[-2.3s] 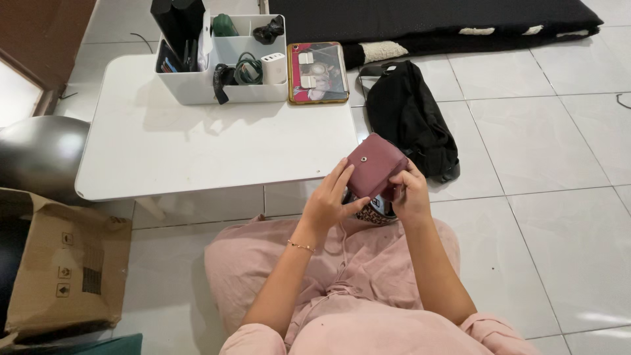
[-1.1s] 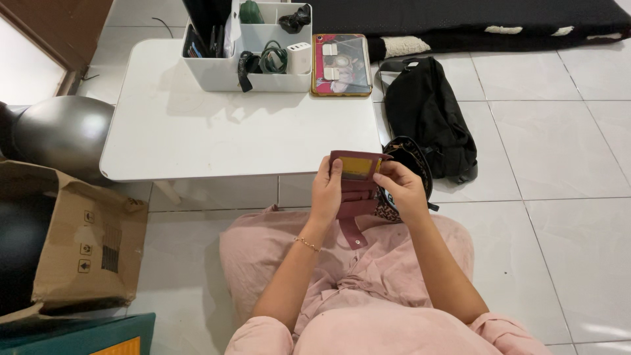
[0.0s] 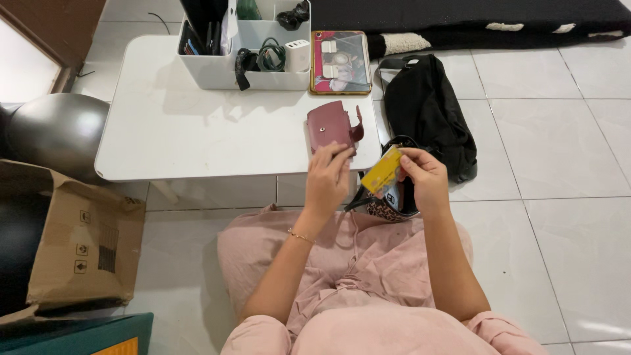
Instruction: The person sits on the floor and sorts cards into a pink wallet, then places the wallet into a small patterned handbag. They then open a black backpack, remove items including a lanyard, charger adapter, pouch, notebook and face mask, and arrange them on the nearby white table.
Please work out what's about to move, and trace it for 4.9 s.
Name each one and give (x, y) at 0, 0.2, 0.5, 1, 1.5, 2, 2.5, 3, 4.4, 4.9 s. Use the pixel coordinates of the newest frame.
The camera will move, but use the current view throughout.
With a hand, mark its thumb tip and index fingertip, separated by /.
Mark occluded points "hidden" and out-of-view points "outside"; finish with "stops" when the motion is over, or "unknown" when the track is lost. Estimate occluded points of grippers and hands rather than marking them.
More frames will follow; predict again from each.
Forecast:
pink leather wallet: (331, 127) (318, 123) stops
yellow card: (382, 171) (371, 190) (374, 195) (398, 186) (381, 147) (363, 147) (363, 147) hidden hidden hidden
light blue ID card: hidden hidden (361, 182) (362, 185) (348, 169) (345, 169) (392, 141) (366, 151) hidden hidden
gray chip card: hidden hidden (353, 178) (343, 173) (333, 162) (325, 162) (332, 171) (334, 170) (366, 147) (358, 149)
colorful cartoon card: hidden hidden hidden hidden hidden hidden hidden hidden (342, 175) (365, 156)
left hand: (348, 161)/(351, 148) (372, 176)/(390, 180) (371, 188)/(375, 184) (362, 187)/(363, 180) (348, 167)/(352, 161) (341, 170)/(338, 159) (326, 167)/(337, 159) (329, 166)/(338, 159) (350, 178)/(344, 164) (342, 174)/(344, 164)
right hand: (404, 157)/(398, 151) (388, 170)/(382, 165) (384, 181)/(384, 169) (405, 171)/(401, 170) (387, 136)/(393, 137) (367, 152)/(369, 149) (399, 154)/(402, 154) (375, 145)/(381, 142) (368, 148)/(380, 161) (389, 141)/(391, 152)

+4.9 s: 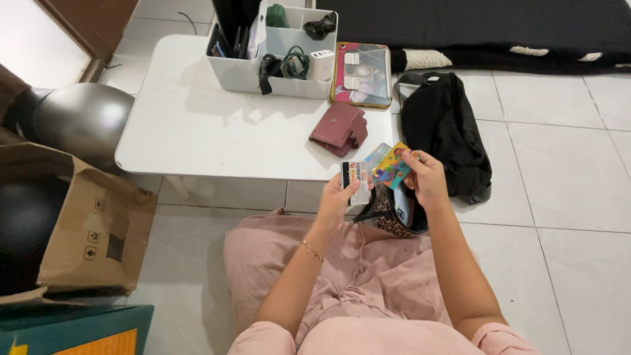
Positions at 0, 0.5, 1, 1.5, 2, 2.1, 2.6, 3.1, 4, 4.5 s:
pink leather wallet: (338, 129) (338, 129) (338, 129) (344, 124) (337, 170) (348, 184) (365, 196) (367, 195) (370, 196) (377, 193)
red and white card with magnetic stripe: (355, 181) (355, 183) (382, 187) (412, 170) (405, 162) (408, 160) (411, 171) hidden hidden hidden
left hand: (358, 181)/(361, 171) (362, 184)/(363, 174) (367, 187)/(370, 183) (322, 131)/(318, 115) (310, 147)/(318, 149) (323, 158)/(326, 161) (348, 175)/(348, 176) (346, 175)/(349, 177) (355, 178)/(353, 175) (360, 183)/(358, 180)
right hand: (408, 152)/(409, 163) (398, 155)/(408, 157) (396, 180)/(398, 181) (430, 168)/(430, 168) (422, 165)/(427, 164) (426, 165)/(431, 162) (432, 175)/(431, 171) (389, 187)/(384, 179) (376, 197)/(369, 192) (379, 202)/(373, 200)

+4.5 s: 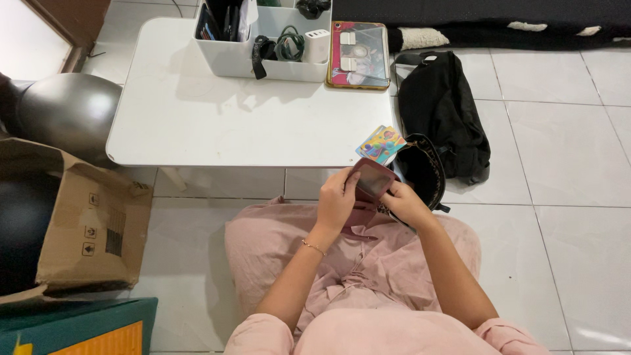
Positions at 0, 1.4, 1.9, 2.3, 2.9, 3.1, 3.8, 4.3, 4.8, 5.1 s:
pink leather wallet: (371, 183) (370, 186) (378, 186) (380, 184) (375, 186) (364, 188) (343, 178) (361, 179) (366, 192) (360, 190)
red and white card with magnetic stripe: hidden hidden hidden (410, 213) (400, 217) (401, 214) (372, 135) (359, 132) stops
left hand: (357, 173)/(354, 169) (352, 173)/(355, 170) (365, 181)/(366, 175) (369, 183)/(370, 169) (366, 182)/(368, 162) (355, 176)/(359, 162) (326, 160)/(326, 154) (345, 164)/(346, 152) (368, 181)/(364, 162) (356, 174)/(354, 162)
right hand: (376, 191)/(370, 190) (382, 187)/(383, 176) (383, 196)/(377, 186) (393, 184)/(390, 175) (385, 189)/(380, 181) (392, 182)/(382, 172) (376, 95)/(373, 97) (382, 165)/(378, 154) (375, 186)/(373, 185) (368, 176)/(365, 170)

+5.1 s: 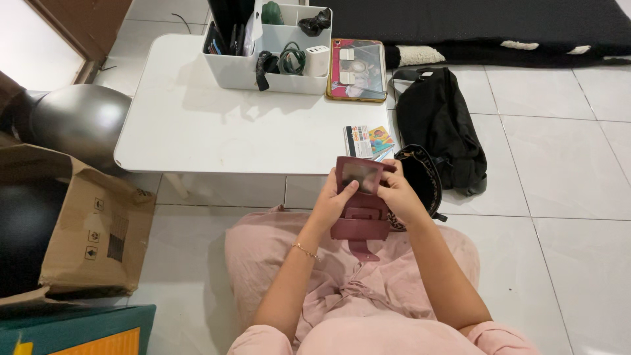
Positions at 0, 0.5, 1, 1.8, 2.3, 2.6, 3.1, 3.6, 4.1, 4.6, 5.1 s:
pink leather wallet: (360, 197) (367, 194) (369, 194) (367, 191) (369, 195) (370, 197) (371, 197) (371, 198) (346, 182) (332, 181) (341, 186)
red and white card with magnetic stripe: (358, 141) (358, 141) (358, 141) (358, 141) (358, 141) (358, 141) (358, 141) (358, 141) (358, 141) (358, 133) (407, 150)
left hand: (356, 181)/(354, 170) (359, 177)/(359, 165) (360, 178)/(359, 166) (352, 171)/(358, 162) (355, 178)/(360, 168) (364, 181)/(368, 169) (362, 188)/(363, 169) (360, 187)/(362, 171) (330, 172)/(331, 162) (314, 164)/(318, 161) (323, 166)/(328, 173)
right hand: (367, 184)/(365, 178) (376, 191)/(369, 191) (386, 182)/(377, 177) (373, 184)/(382, 180) (372, 191)/(367, 179) (368, 185)/(363, 177) (382, 177)/(383, 172) (380, 193)/(378, 185) (403, 167)/(398, 164) (359, 149)/(368, 112) (415, 156)/(416, 153)

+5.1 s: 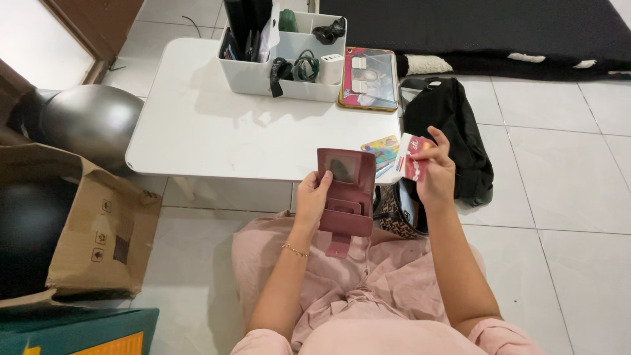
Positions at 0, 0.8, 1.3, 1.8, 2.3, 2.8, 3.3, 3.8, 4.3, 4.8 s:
pink leather wallet: (346, 192) (374, 200) (375, 202) (379, 204) (381, 204) (368, 200) (357, 195) (356, 195) (361, 195) (365, 197)
colorful cartoon card: (381, 152) (381, 152) (381, 152) (381, 152) (381, 152) (381, 152) (386, 144) (405, 151) (409, 193) (417, 208)
red and white card with magnetic stripe: (414, 158) (418, 167) (415, 177) (407, 179) (389, 181) (360, 177) (351, 173) (351, 174) (355, 176) (360, 177)
left hand: (328, 172)/(333, 178) (367, 182)/(363, 174) (369, 186)/(367, 178) (375, 189)/(371, 179) (378, 187)/(374, 177) (358, 184)/(358, 175) (337, 173)/(344, 171) (337, 173)/(344, 172) (343, 173)/(349, 172) (347, 177)/(352, 173)
right hand: (420, 164)/(420, 161) (411, 178)/(436, 151) (420, 175)/(441, 173) (413, 178)/(432, 178) (407, 182)/(422, 184) (379, 195)/(380, 176) (382, 152)/(402, 147) (407, 159)/(409, 156) (413, 190)/(411, 177) (424, 189)/(412, 189)

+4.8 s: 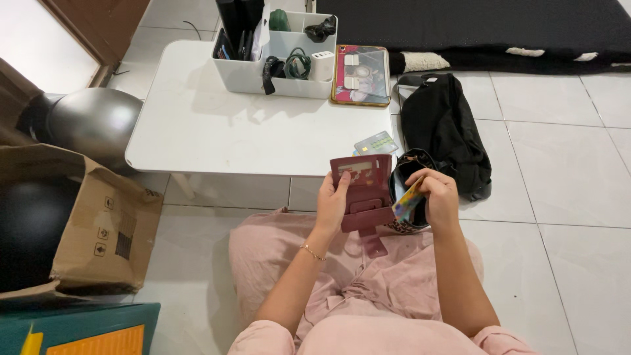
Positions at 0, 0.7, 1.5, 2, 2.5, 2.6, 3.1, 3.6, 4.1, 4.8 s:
pink leather wallet: (364, 192) (373, 191) (373, 195) (382, 212) (380, 219) (376, 219) (366, 198) stops
colorful cartoon card: (408, 198) (405, 212) (404, 208) (412, 181) (389, 183) (387, 183) (407, 170) (408, 168) (400, 170) (393, 177)
red and white card with magnetic stripe: (357, 173) (372, 168) (369, 174) (382, 190) (372, 186) (370, 185) (360, 181) stops
left hand: (345, 174)/(350, 170) (348, 171)/(358, 165) (363, 177)/(362, 168) (377, 196)/(376, 179) (372, 192)/(373, 198) (368, 191)/(368, 198) (352, 185)/(356, 177) (353, 188)/(354, 183) (349, 187)/(349, 183) (356, 183)/(346, 165)
right hand: (422, 184)/(410, 184) (398, 171)/(397, 175) (403, 164)/(400, 166) (448, 145)/(432, 155) (424, 156)/(409, 163) (419, 163)/(407, 169) (420, 173)/(421, 175) (418, 171)/(417, 174) (409, 177)/(408, 178) (402, 178)/(406, 176)

